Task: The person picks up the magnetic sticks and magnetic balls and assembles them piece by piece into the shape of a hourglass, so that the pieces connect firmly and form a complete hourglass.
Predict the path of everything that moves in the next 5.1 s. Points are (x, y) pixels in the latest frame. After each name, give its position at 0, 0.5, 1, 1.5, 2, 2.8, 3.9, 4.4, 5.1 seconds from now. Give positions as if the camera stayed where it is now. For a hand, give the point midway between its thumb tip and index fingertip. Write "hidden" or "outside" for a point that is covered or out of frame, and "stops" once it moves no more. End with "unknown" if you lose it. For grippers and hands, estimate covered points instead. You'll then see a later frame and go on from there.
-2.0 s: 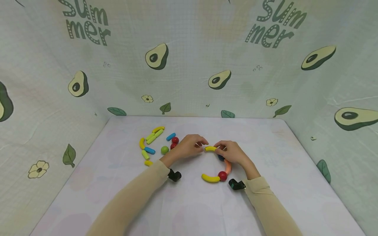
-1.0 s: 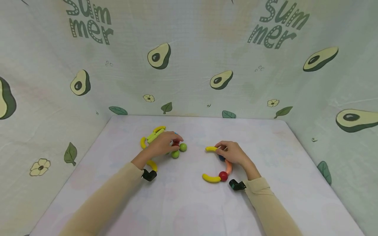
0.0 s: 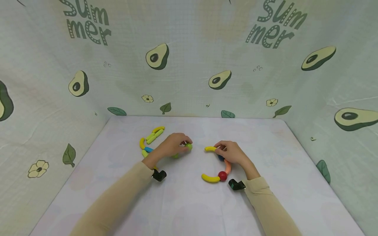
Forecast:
curved chain of magnetic sticks and balls: (221, 167) (221, 167) (220, 167) (219, 167) (219, 167) (219, 167) (213, 163) stops
green magnetic ball: (188, 147) (200, 151) (202, 152) stops
left hand: (191, 148) (202, 152) (205, 154) (204, 154) (200, 162) (203, 179) (201, 164) (201, 161) (200, 155)

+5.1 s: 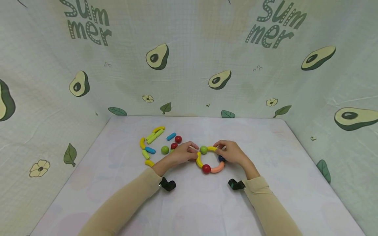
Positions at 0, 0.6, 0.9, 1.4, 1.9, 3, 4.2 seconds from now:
short blue magnetic stick: (171, 136) (171, 136) (171, 136) (171, 136) hidden (171, 135) (200, 140)
left hand: (200, 154) (202, 154) (203, 154) (203, 153) (193, 140) (171, 135) (201, 141)

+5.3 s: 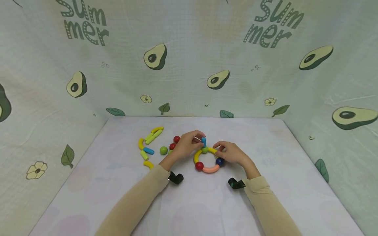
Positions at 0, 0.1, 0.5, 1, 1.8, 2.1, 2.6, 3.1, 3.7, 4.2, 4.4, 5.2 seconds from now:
green magnetic ball: (204, 149) (205, 149) (207, 150) (208, 150) (207, 150) (209, 151) (213, 151) (218, 152) stops
short blue magnetic stick: (204, 142) (205, 142) (207, 142) (209, 143) (208, 142) (211, 143) (215, 144) (221, 144) stops
short blue magnetic stick: (149, 151) (149, 151) (149, 151) (149, 151) (149, 151) (149, 151) (148, 150) (149, 150) (151, 146) (159, 141) (170, 142) (200, 150)
left hand: (206, 142) (206, 142) (209, 141) (209, 141) (178, 135) (162, 140) (152, 151) (152, 152) (152, 148) (161, 143) (171, 144) (202, 151)
right hand: (216, 153) (216, 153) (216, 152) (215, 147) (210, 145) (212, 146) (217, 147) (222, 148) stops

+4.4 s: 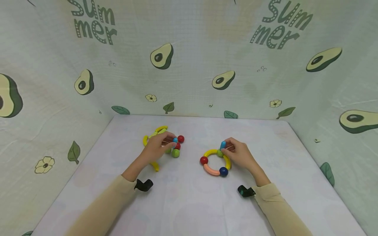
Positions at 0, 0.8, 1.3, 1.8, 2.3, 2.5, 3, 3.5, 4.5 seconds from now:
short blue magnetic stick: (175, 141) (204, 150) (206, 153) (203, 150) (201, 148) stops
left hand: (176, 143) (206, 151) (208, 154) (205, 152) (203, 149) (203, 149) (199, 144) (191, 138) (152, 149)

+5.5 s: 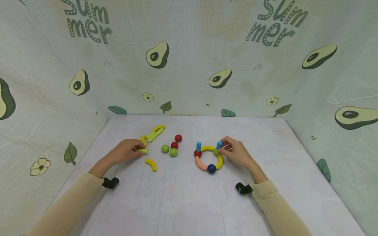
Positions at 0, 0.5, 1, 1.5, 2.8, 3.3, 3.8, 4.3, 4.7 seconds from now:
short light green magnetic stick: (142, 151) (158, 148) (178, 151) (199, 154) (214, 162) stops
left hand: (142, 154) (158, 151) (179, 153) (200, 157) (217, 166) (213, 165) (188, 142) (182, 136) (181, 138)

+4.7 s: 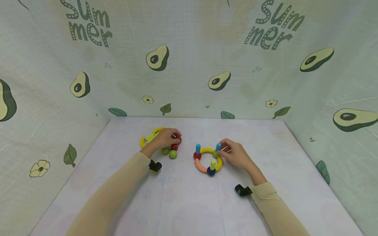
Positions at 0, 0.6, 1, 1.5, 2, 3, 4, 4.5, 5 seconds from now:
red magnetic ball: (178, 140) (182, 136) (193, 137) (199, 141) (199, 141) (207, 143) stops
left hand: (181, 140) (185, 136) (195, 138) (201, 142) (200, 144) (208, 145) (209, 145) (208, 144) (204, 146)

